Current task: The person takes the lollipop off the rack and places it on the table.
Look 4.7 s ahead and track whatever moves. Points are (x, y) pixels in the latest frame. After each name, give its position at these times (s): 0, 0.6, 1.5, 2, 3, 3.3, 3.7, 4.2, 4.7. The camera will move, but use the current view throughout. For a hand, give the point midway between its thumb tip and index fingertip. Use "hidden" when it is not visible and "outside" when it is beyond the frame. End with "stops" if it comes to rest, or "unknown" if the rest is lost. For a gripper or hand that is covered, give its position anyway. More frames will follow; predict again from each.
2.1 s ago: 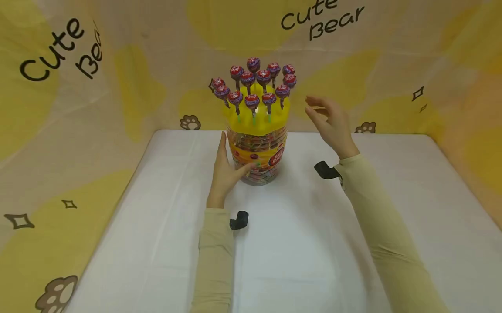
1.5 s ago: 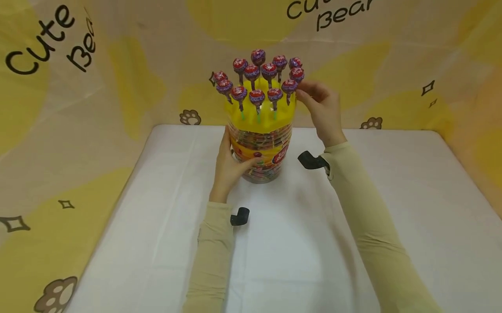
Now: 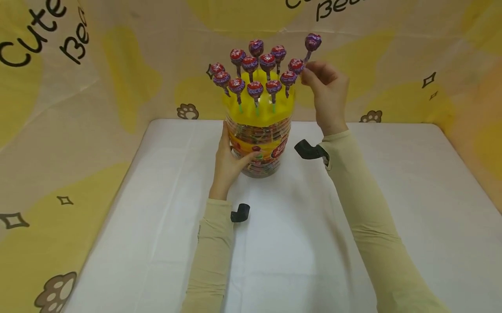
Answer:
purple and red wrapped lollipop: (312, 43) (309, 112) (295, 148) stops
right hand: (300, 68) (301, 128) (295, 159) (295, 162) (298, 160) (300, 156) (300, 148) (297, 117) (296, 95)

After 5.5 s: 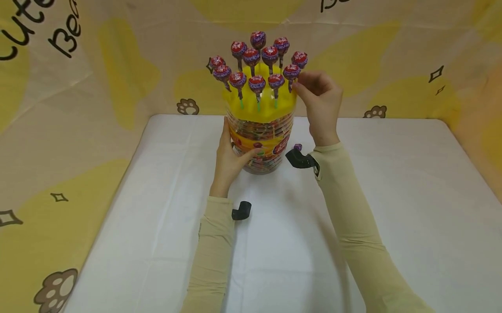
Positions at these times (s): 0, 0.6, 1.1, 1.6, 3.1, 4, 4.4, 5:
purple and red wrapped lollipop: (300, 60) (301, 55) (308, 51) (319, 57) (313, 132) (306, 145) stops
right hand: (294, 77) (295, 72) (297, 67) (305, 73) (311, 142) (306, 154) (304, 156) (309, 157)

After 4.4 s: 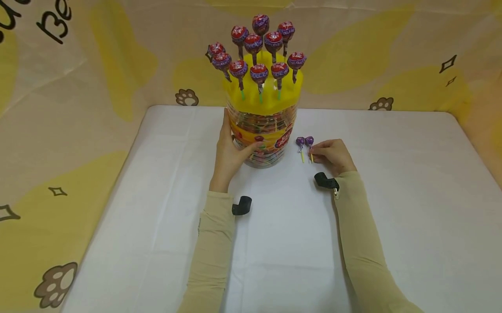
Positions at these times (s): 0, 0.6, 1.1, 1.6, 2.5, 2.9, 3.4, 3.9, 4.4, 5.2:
purple and red wrapped lollipop: (296, 61) (296, 61) (296, 61) (296, 61) (296, 61) (297, 62) (297, 59) (305, 53) (319, 61) (331, 93)
right hand: (307, 151) (311, 151) (316, 138) (322, 117) (296, 80) (291, 79) (292, 75) (297, 69) (308, 77) (322, 107)

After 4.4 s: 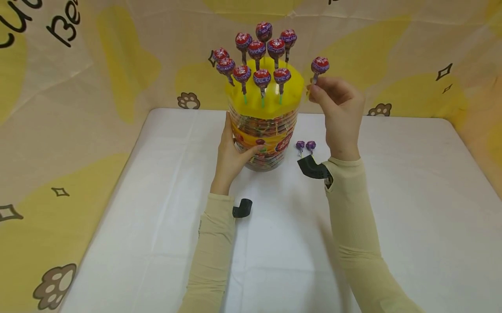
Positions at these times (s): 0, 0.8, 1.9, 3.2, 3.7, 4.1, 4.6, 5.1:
purple and red wrapped lollipop: (319, 67) (330, 99) (329, 125) (321, 145) stops
right hand: (309, 82) (322, 112) (326, 136) (320, 154) (320, 155) (320, 156) (323, 150) (325, 127)

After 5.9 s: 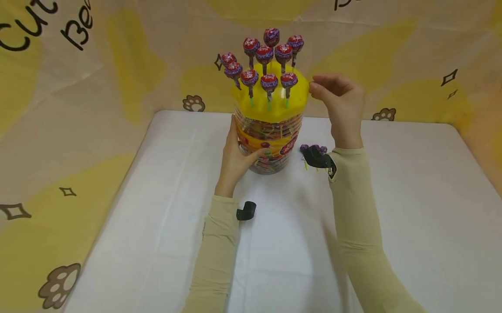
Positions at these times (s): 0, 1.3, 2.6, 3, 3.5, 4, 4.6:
purple and red wrapped lollipop: (296, 43) (295, 43) (326, 53) (337, 75) (342, 99) (339, 115) (336, 132)
right hand: (310, 79) (291, 64) (311, 72) (323, 92) (330, 114) (331, 129) (331, 143)

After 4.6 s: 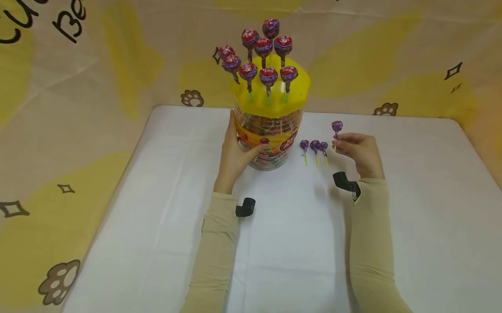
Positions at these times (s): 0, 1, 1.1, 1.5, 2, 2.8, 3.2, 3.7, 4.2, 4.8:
purple and red wrapped lollipop: (337, 128) (331, 142) (331, 142) (332, 142) (332, 145) (332, 146) (332, 146) (332, 146) hidden hidden
right hand: (332, 139) (329, 153) (328, 153) (330, 153) (332, 156) (337, 143) (333, 131) (318, 122) (299, 95) (285, 91)

